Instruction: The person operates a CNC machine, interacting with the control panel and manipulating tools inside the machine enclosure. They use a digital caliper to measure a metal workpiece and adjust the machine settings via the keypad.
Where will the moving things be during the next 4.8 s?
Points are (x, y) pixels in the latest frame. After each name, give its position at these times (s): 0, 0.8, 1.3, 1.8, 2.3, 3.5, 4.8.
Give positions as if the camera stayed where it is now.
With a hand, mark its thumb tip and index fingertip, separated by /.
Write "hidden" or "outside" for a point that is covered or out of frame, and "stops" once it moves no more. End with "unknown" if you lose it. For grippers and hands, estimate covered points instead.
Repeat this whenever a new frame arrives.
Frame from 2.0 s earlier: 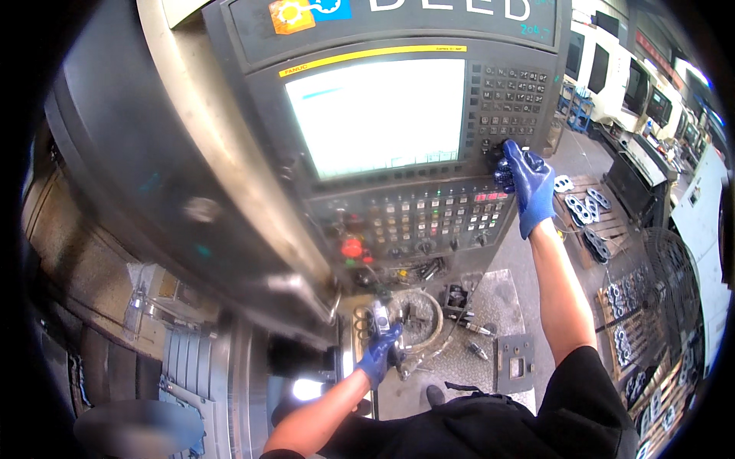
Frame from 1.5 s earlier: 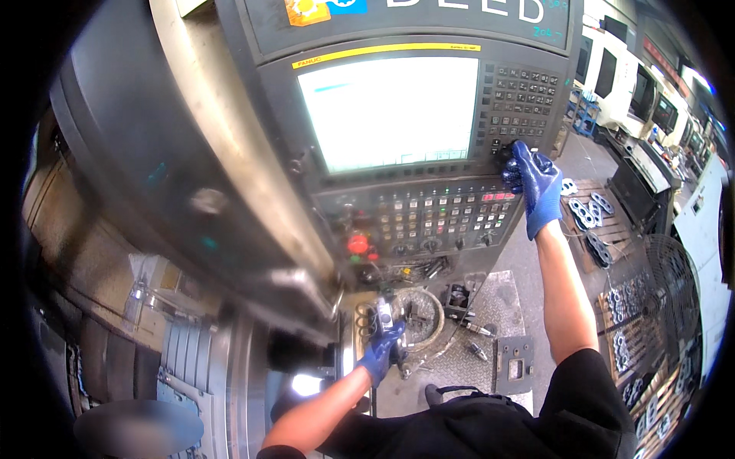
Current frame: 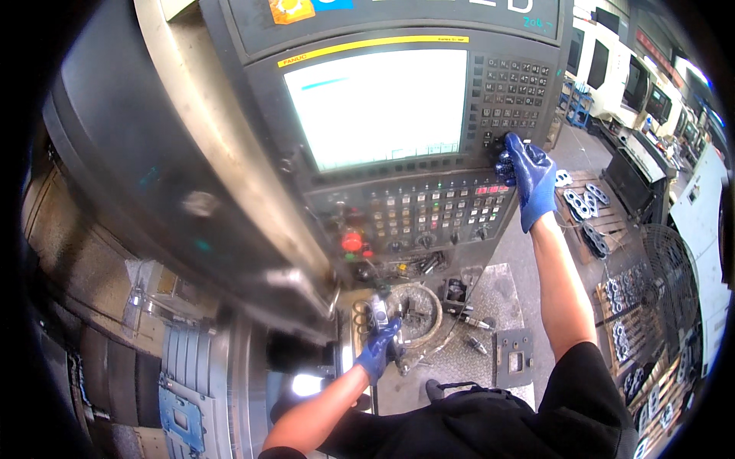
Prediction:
right hand: (509, 139)/(505, 147) (508, 148)/(504, 153) (521, 136)/(514, 150) (515, 135)/(511, 152) (518, 136)/(512, 152) (493, 92)/(495, 117) (509, 96)/(506, 117)

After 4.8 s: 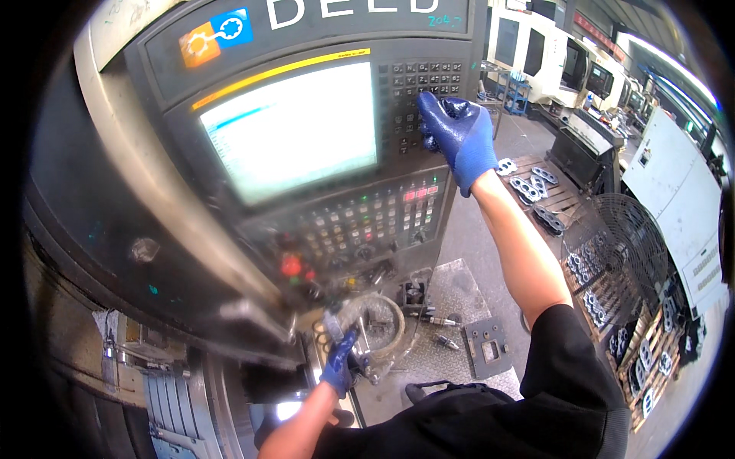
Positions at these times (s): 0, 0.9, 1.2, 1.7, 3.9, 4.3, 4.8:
right hand: (423, 99)/(424, 120) (451, 100)/(449, 123) (445, 103)/(445, 125) (413, 113)/(415, 134) (434, 123)/(435, 147) (435, 118)/(437, 143) (440, 131)/(441, 155)

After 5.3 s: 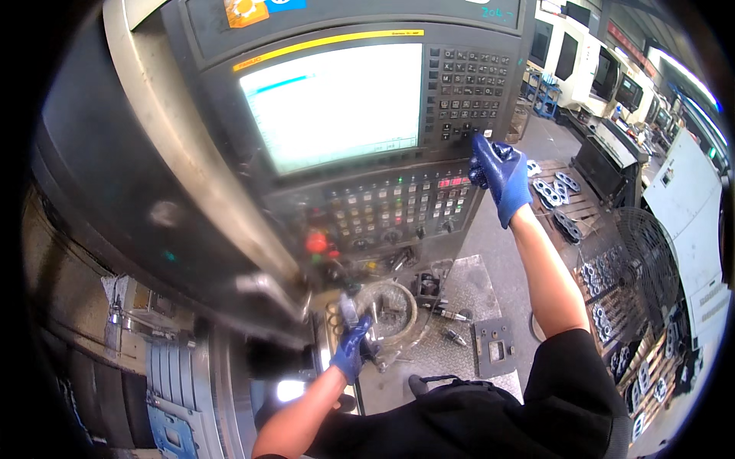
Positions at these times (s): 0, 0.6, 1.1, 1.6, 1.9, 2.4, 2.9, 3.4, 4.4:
right hand: (477, 138)/(474, 157) (481, 132)/(477, 153) (499, 121)/(491, 136) (484, 136)/(477, 151) (473, 141)/(468, 152) (471, 138)/(470, 152) (471, 137)/(469, 152) (471, 138)/(468, 151) (480, 135)/(474, 151)

